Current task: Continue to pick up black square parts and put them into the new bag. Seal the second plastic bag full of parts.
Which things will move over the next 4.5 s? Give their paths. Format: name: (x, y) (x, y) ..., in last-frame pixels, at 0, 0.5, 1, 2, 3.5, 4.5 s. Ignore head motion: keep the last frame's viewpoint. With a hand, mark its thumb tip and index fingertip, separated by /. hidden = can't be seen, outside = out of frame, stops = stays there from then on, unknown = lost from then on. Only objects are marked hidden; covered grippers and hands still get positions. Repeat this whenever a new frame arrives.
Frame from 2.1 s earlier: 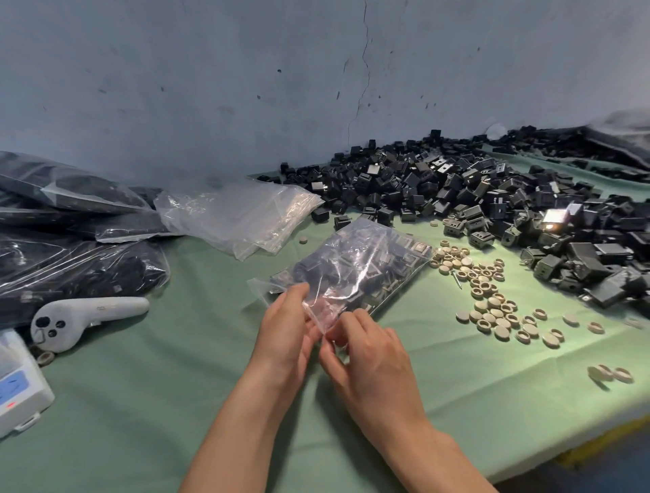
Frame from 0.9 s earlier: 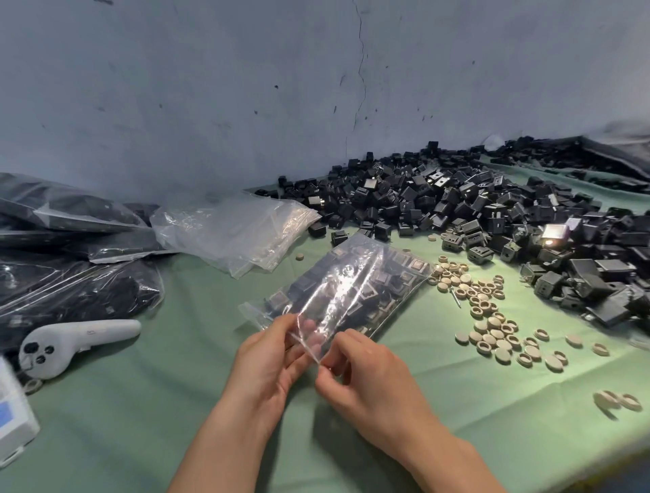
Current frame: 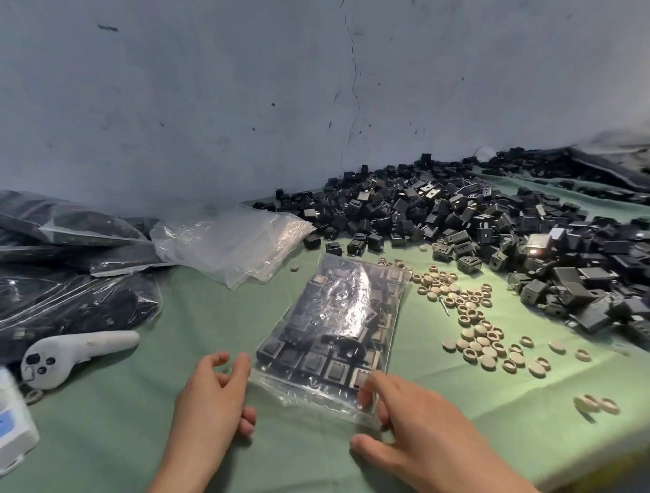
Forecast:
clear zip bag of black square parts: (337, 330) (340, 328) (315, 315) (303, 393) (292, 384) (296, 391)
left hand: (244, 351)/(236, 361) (244, 357)/(242, 395) (195, 227)/(197, 248) (157, 353)/(165, 382) (312, 492)/(282, 427) outside
right hand: (340, 437)/(356, 402) (366, 441)/(371, 428) (441, 246)/(427, 246) (362, 327)/(362, 322) (363, 486)/(376, 458) outside

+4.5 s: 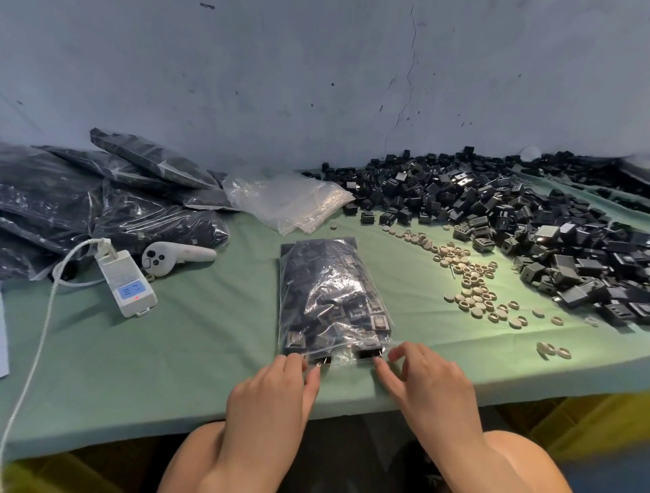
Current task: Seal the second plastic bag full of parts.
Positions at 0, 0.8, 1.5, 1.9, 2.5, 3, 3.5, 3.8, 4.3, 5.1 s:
clear zip bag of black square parts: (330, 297) (327, 298) (328, 297) (327, 294) (323, 184) (328, 254) (329, 270) (328, 270) (325, 270) (322, 269)
left hand: (314, 384)/(298, 390) (313, 392)/(312, 386) (316, 370)/(292, 354) (281, 334)/(275, 333) (265, 76)/(267, 73) (284, 285)/(295, 283) (291, 307)/(295, 328) (292, 311)/(296, 334) (291, 312)/(295, 334) (287, 311)/(294, 326)
right hand: (374, 368)/(395, 369) (368, 351)/(385, 367) (362, 342)/(384, 356) (386, 337)/(390, 328) (390, 93)/(384, 93) (392, 279)/(377, 271) (388, 309)/(388, 306) (318, 324)/(308, 331) (322, 317)/(311, 320) (297, 316)/(293, 321)

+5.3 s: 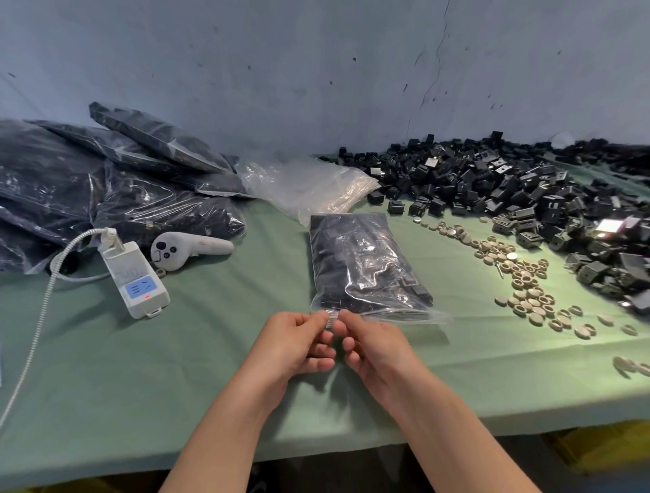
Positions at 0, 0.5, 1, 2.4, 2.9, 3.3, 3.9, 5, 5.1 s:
left hand: (327, 311)/(337, 331) (325, 310)/(327, 326) (353, 309)/(357, 322) (371, 309)/(383, 328) (392, 309)/(397, 330) (390, 316)/(405, 330) (397, 313)/(404, 329) (347, 316)/(356, 326) (337, 315)/(348, 325)
right hand: (334, 314)/(332, 327) (357, 316)/(355, 324) (362, 315)/(371, 316) (404, 302)/(400, 319) (404, 302)/(396, 325) (401, 305)/(394, 323) (397, 304)/(394, 324) (415, 301)/(407, 314) (417, 300)/(404, 314)

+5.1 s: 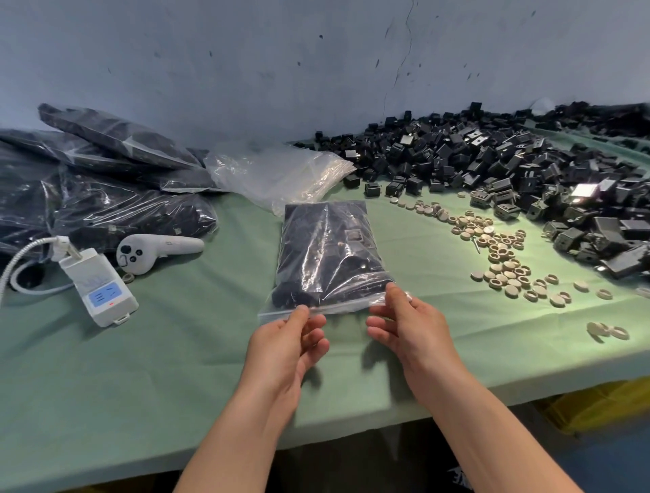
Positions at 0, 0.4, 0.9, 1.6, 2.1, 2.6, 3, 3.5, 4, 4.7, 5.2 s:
left hand: (307, 305)/(317, 314) (309, 299)/(316, 311) (314, 280)/(318, 301) (314, 281)/(321, 304) (314, 286)/(321, 302) (312, 295)/(311, 307) (283, 300)/(283, 309) (274, 302)/(277, 309) (277, 306)/(279, 315) (270, 311)/(276, 321) (273, 286)/(282, 301)
right hand: (387, 282)/(376, 297) (322, 292)/(312, 309) (322, 278)/(310, 301) (314, 285)/(303, 300) (322, 288)/(317, 298) (355, 299)/(358, 302) (367, 299)/(367, 304) (387, 296)/(388, 302) (401, 298)/(399, 306) (413, 301)/(406, 310) (394, 270)/(396, 258)

